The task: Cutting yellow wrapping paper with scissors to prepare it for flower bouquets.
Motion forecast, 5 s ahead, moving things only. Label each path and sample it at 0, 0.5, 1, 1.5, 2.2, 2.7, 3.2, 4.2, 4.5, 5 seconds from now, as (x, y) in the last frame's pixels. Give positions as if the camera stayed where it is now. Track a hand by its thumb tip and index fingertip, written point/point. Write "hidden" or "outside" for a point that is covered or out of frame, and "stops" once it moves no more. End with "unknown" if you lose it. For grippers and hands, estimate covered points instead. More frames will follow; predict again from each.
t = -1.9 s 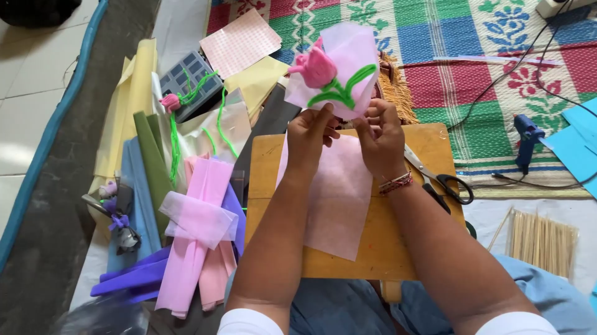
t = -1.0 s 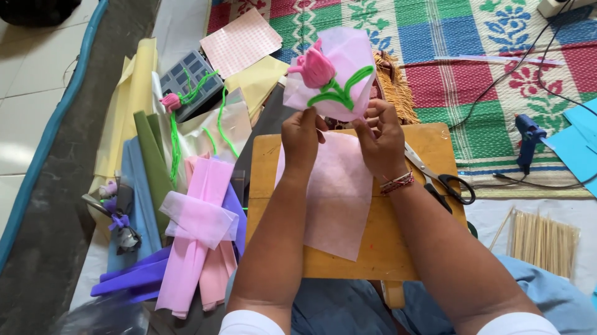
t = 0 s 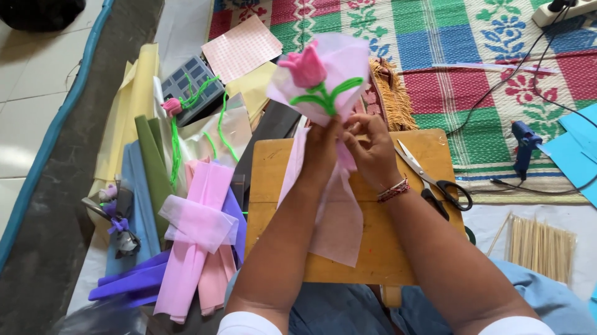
pink tulip bouquet in pink tissue: (326, 97) (349, 97) (362, 96) (375, 100) (362, 99) (365, 99) (348, 97) (312, 144) (313, 169) (319, 171)
left hand: (339, 121)/(340, 130) (361, 126)/(357, 133) (362, 128)/(361, 143) (367, 131)/(363, 145) (357, 126)/(358, 139) (361, 129)/(359, 132) (357, 133)/(356, 127) (190, 137)/(213, 123) (211, 125)/(226, 126) (240, 117)/(253, 126)
right hand: (341, 133)/(348, 121) (368, 119)/(379, 95) (385, 103)/(402, 98) (407, 96)/(391, 98) (417, 101)/(421, 99) (410, 100)/(397, 107) (390, 113)/(383, 111) (341, 165)/(337, 172) (338, 186)/(354, 200) (353, 169)/(360, 184)

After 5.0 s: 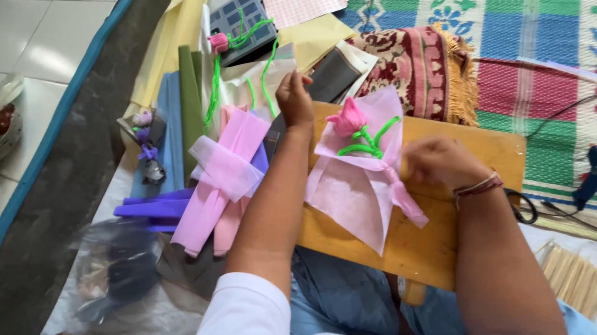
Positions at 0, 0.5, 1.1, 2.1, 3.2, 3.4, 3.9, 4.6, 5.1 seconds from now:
pearly white-pink wrapping sheet: (254, 84) (254, 84) (254, 84) (254, 84) (259, 73) (232, 75) (226, 76) (256, 80) (259, 79)
left hand: (298, 73)/(309, 87) (321, 79)/(326, 95) (328, 76)/(327, 94) (286, 110)/(284, 112) (253, 83)/(253, 82) (216, 86)/(219, 84) (216, 76)/(216, 73) (289, 91)/(283, 85) (285, 82)/(282, 85)
right hand: (409, 155)/(412, 172) (425, 115)/(420, 130) (420, 122)/(416, 132) (417, 129)/(417, 129) (421, 135)/(421, 133) (421, 133)/(421, 132) (418, 134)/(418, 133) (413, 135)/(413, 132) (422, 141)/(422, 136)

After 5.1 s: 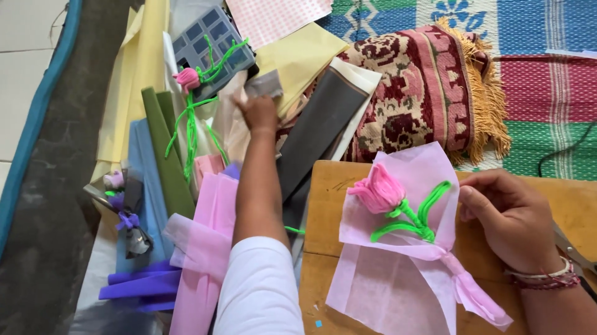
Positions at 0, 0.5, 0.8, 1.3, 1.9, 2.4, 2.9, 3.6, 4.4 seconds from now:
large pale yellow wrapping sheet: hidden hidden hidden hidden hidden hidden hidden (209, 160) (101, 159)
pearly white-pink wrapping sheet: (235, 112) (203, 104) (198, 112) (216, 114) (195, 112) (215, 108) (211, 125) (164, 93) hidden
left hand: (268, 100)/(265, 103) (196, 88)/(189, 96) (186, 107)/(157, 91) (270, 134)/(253, 125) (231, 107)/(230, 111) (262, 123)/(262, 122) (274, 151)/(239, 141) (172, 125)/(179, 125) outside
right hand: (465, 196)/(464, 188) (471, 194)/(469, 188) (469, 193)/(469, 188) (465, 196)/(463, 189) (467, 196)/(467, 189) (467, 193)/(468, 187) (467, 196)/(468, 186) (475, 191)/(474, 185) (489, 191)/(488, 189)

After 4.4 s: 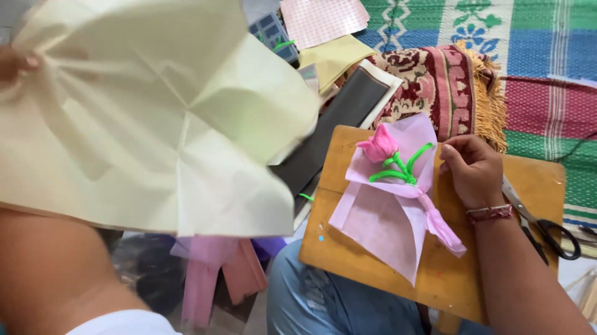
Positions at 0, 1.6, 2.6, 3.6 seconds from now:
large pale yellow wrapping sheet: (168, 121) (195, 211) (416, 254) (437, 236)
left hand: (28, 49)/(39, 56) (275, 260)/(272, 246) (339, 241)/(300, 197) (382, 326)/(377, 326)
right hand: (447, 149)/(447, 148) (413, 284)/(432, 241) outside (424, 277)/(412, 270)

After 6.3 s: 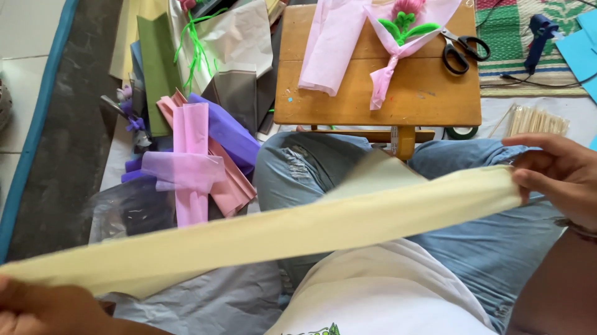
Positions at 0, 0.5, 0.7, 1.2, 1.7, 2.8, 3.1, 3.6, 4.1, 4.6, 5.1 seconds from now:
large pale yellow wrapping sheet: (275, 234) (267, 267) (261, 252) (290, 223) (308, 163) (329, 139) (300, 120) (305, 109) (290, 96) (284, 115) (287, 116)
black-handled scissors: (457, 45) (457, 45) (457, 45) (457, 45) (457, 45) (457, 45) (457, 45) (457, 45) (460, 55) (478, 104) (481, 158)
right hand: (510, 170)/(502, 144) (460, 186)/(444, 181) (474, 169)/(464, 163) (505, 171)/(504, 165) (510, 141)/(512, 139) (455, 186)/(454, 173) (428, 204)/(426, 193) (372, 221)/(366, 202) (458, 79)/(470, 67) (471, 126)/(486, 138) (465, 188)/(449, 187)

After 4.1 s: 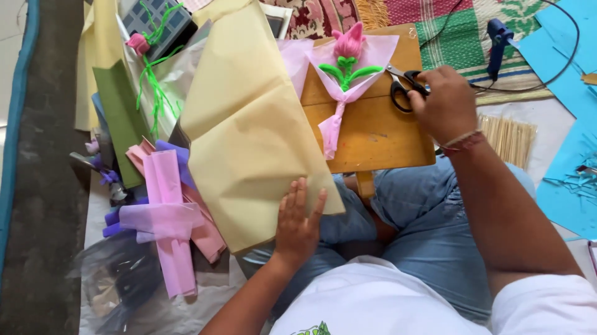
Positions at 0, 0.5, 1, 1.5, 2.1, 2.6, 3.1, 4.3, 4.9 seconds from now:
large pale yellow wrapping sheet: (250, 135) (248, 153) (249, 157) (266, 149) (267, 156) (270, 162) (273, 166) (278, 176) hidden
black-handled scissors: (405, 82) (431, 126) (437, 190) (390, 220) (389, 215) (382, 215) stops
left hand: (316, 212)/(324, 190) (310, 201)/(309, 174) (314, 188)/(313, 164) (329, 177)/(327, 154) (335, 182)/(334, 159) (347, 199)/(352, 178) (348, 204)/(354, 184) (358, 218)/(367, 198) unknown
right hand: (413, 95)/(422, 82) (434, 138)/(451, 147) (435, 207)/(422, 204) (405, 229)/(382, 242) (406, 222)/(382, 238) (401, 216)/(372, 233) (400, 218)/(373, 234) (399, 214)/(376, 234) (400, 211)/(381, 234)

